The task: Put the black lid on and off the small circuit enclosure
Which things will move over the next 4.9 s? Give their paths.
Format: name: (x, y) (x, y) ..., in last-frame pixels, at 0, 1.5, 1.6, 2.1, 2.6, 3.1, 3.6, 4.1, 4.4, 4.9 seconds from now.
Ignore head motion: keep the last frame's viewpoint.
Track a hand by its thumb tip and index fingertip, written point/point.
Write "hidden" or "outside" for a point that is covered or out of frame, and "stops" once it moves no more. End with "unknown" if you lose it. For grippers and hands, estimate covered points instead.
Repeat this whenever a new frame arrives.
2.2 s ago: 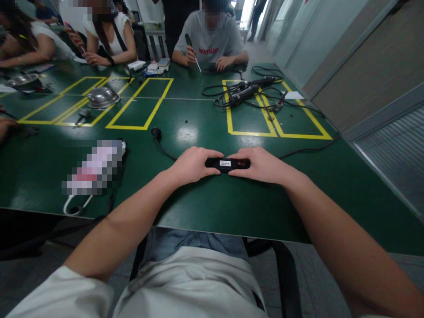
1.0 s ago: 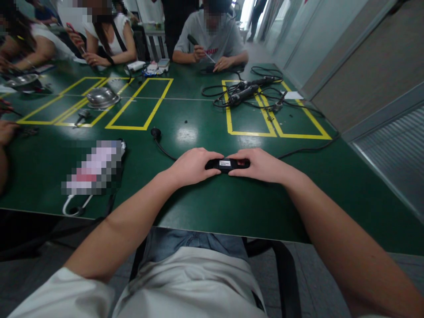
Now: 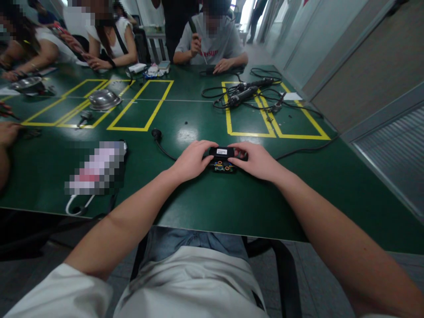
black plastic lid with white label: (221, 152) (223, 153) (223, 153) (223, 153) (223, 153) (222, 152) (222, 156) (224, 142) (224, 142) (221, 150)
left hand: (211, 157)/(217, 148) (213, 158)/(201, 166) (212, 159)/(201, 166) (209, 157)/(202, 166) (208, 157)/(206, 158) (208, 154)/(211, 154) (208, 152)/(210, 152) (214, 159)/(219, 153) (216, 160)/(222, 152) (211, 157)/(212, 156)
right hand: (228, 160)/(224, 151) (232, 161)/(252, 169) (233, 162)/(252, 170) (232, 163)/(239, 171) (234, 164)/(239, 168) (232, 159)/(232, 159) (233, 156)/(234, 159) (231, 160)/(229, 150) (225, 161)/(222, 149) (231, 156)/(227, 146)

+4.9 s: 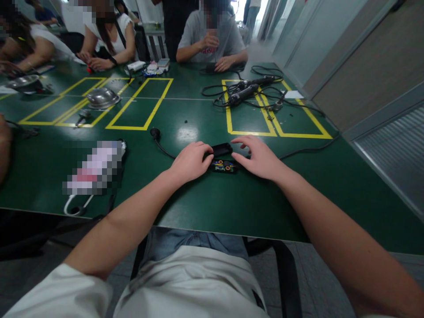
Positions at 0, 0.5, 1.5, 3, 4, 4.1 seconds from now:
black plastic lid with white label: (221, 149) (221, 151) (226, 150) (224, 157) (233, 178) (233, 178)
left hand: (211, 156)/(212, 155) (205, 155)/(211, 155) (211, 152)/(213, 152) (209, 152)/(213, 150) (228, 190)/(233, 174) (229, 189)/(230, 175)
right hand: (231, 155)/(227, 145) (233, 154)/(228, 150) (236, 151)/(231, 150) (235, 154)/(234, 159) (232, 155)/(232, 165) (232, 155)/(231, 164)

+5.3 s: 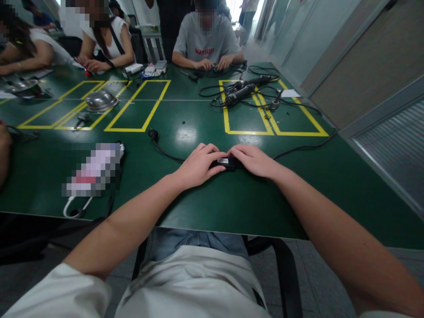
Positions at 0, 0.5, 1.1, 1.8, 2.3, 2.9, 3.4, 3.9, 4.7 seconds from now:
black plastic lid with white label: (223, 162) (225, 163) (224, 154) (214, 151) (214, 151) (214, 151) (214, 151) (208, 147) (219, 158)
left hand: (223, 168)/(227, 156) (225, 170)/(228, 158) (224, 159)/(223, 151) (211, 157)/(202, 163) (210, 154)/(202, 164) (211, 155)/(202, 164) (210, 156)/(206, 156) (206, 152)/(207, 145) (218, 164)/(223, 156)
right hand: (228, 150)/(227, 161) (228, 154)/(224, 161) (233, 149)/(240, 163) (226, 160)/(245, 169) (227, 155)/(246, 166) (226, 157)/(245, 166) (227, 158)/(235, 170) (230, 156)/(228, 159) (223, 150)/(224, 156)

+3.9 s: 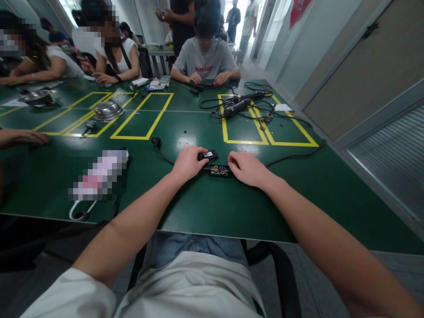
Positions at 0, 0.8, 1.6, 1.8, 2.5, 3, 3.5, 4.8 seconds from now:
black plastic lid with white label: (208, 155) (218, 165) (216, 165) (216, 164) (205, 149) (202, 152) (202, 152) (217, 160)
left hand: (206, 159)/(208, 153) (218, 171)/(223, 164) (217, 169)/(221, 161) (217, 169)/(222, 161) (204, 153)/(205, 147) (205, 155)/(202, 160) (206, 155)/(201, 162) (213, 165)/(218, 156)
right hand: (229, 163)/(227, 166) (222, 158)/(223, 164) (225, 157)/(221, 162) (225, 157)/(222, 162) (227, 154)/(226, 161) (226, 156)/(228, 163) (227, 156)/(230, 165) (229, 153)/(228, 161)

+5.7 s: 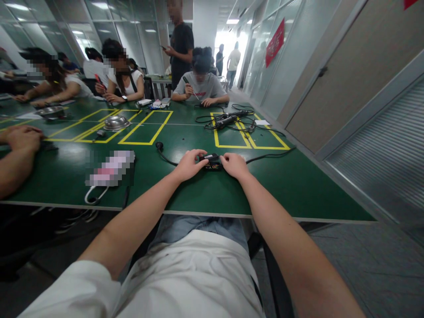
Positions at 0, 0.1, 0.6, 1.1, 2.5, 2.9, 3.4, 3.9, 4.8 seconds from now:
black plastic lid with white label: (209, 157) (204, 153) (199, 156) (199, 156) (212, 163) (211, 163) (211, 163) (203, 158) (202, 158)
left hand: (205, 161)/(206, 154) (200, 158)/(200, 153) (198, 157)/(195, 163) (199, 155)/(195, 165) (208, 167)/(212, 162) (207, 168)/(209, 159) (206, 169)/(208, 160) (196, 158)/(199, 157) (198, 158)/(192, 166)

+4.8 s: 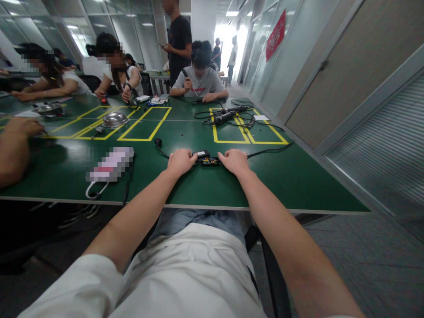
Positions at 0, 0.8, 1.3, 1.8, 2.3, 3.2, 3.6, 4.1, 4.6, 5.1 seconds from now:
black plastic lid with white label: (201, 154) (207, 151) (211, 158) (202, 154) (202, 154) (196, 152) (212, 158) (207, 156) (205, 153) (204, 153)
left hand: (197, 154)/(191, 162) (204, 155)/(207, 148) (209, 162)/(213, 159) (197, 155)/(199, 154) (198, 154)/(191, 164) (195, 154)/(195, 149) (208, 162)/(215, 161) (205, 160)/(210, 156) (196, 154)/(195, 154) (198, 153)/(192, 162)

